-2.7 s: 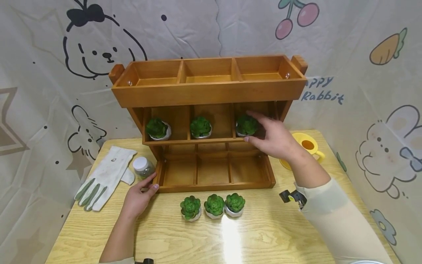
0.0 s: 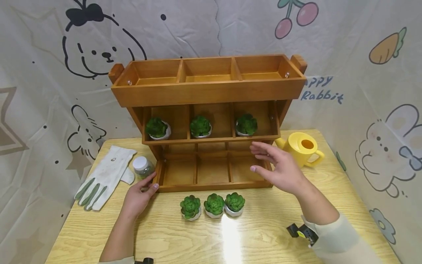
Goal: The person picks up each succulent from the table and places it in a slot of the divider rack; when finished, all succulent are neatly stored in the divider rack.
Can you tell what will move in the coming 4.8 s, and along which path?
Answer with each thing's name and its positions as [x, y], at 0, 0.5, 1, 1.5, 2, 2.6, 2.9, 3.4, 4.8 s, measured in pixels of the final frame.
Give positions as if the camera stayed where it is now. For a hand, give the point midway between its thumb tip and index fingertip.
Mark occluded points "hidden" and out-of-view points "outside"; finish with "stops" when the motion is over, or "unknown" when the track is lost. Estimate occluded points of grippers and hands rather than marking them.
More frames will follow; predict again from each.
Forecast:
right hand: [250, 156] [246, 166] [242, 175] [238, 185] [234, 195] [232, 199] [231, 200] [231, 201] [235, 197]

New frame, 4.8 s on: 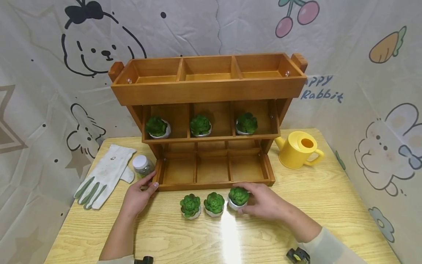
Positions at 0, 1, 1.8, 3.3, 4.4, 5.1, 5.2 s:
green succulent in white pot: [238, 197] [242, 186] [243, 174] stops
right hand: [235, 196] [238, 186] [239, 174] [237, 170] stops

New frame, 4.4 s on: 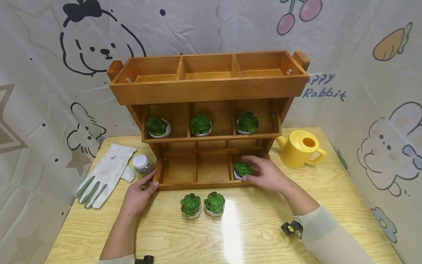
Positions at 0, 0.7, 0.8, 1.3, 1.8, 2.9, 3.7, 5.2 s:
green succulent in white pot: [214, 204] [214, 204] [214, 204] [214, 204] [214, 204] [215, 204] [215, 204] [212, 190]
right hand: [242, 167] [240, 166] [240, 167] [234, 173] [228, 181] [214, 200] [213, 202] [210, 188]

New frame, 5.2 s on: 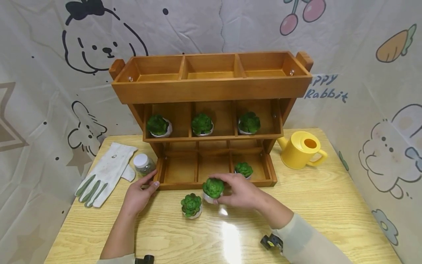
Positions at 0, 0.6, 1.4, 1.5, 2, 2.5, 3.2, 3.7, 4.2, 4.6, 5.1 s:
green succulent in white pot: [213, 190] [210, 181] [208, 174] [208, 173] [207, 169] [206, 170] stops
right hand: [211, 188] [208, 180] [206, 172] [206, 171] [205, 166] [204, 168] [203, 170] [204, 170] [206, 170] [207, 171] [209, 175]

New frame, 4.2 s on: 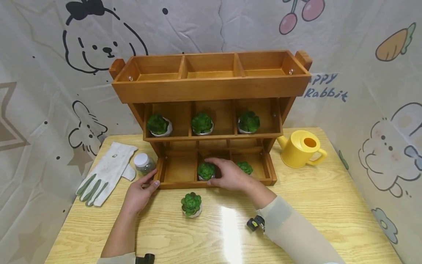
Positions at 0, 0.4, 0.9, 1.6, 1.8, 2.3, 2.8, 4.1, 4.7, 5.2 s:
green succulent in white pot: [191, 205] [191, 205] [191, 205] [191, 205] [191, 205] [191, 205] [191, 205] hidden [187, 200] [182, 191]
right hand: [206, 169] [207, 171] [209, 174] [205, 185] [202, 188] [196, 196] [192, 201] unknown

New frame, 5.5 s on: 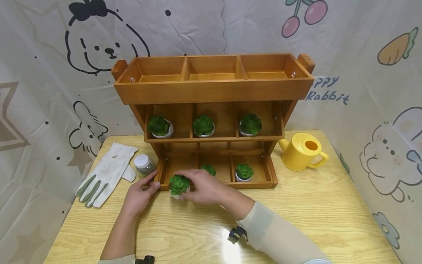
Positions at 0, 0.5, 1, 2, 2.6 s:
green succulent in white pot: [179, 186] [175, 177] [173, 173] stops
right hand: [177, 183] [173, 174] [172, 170] stops

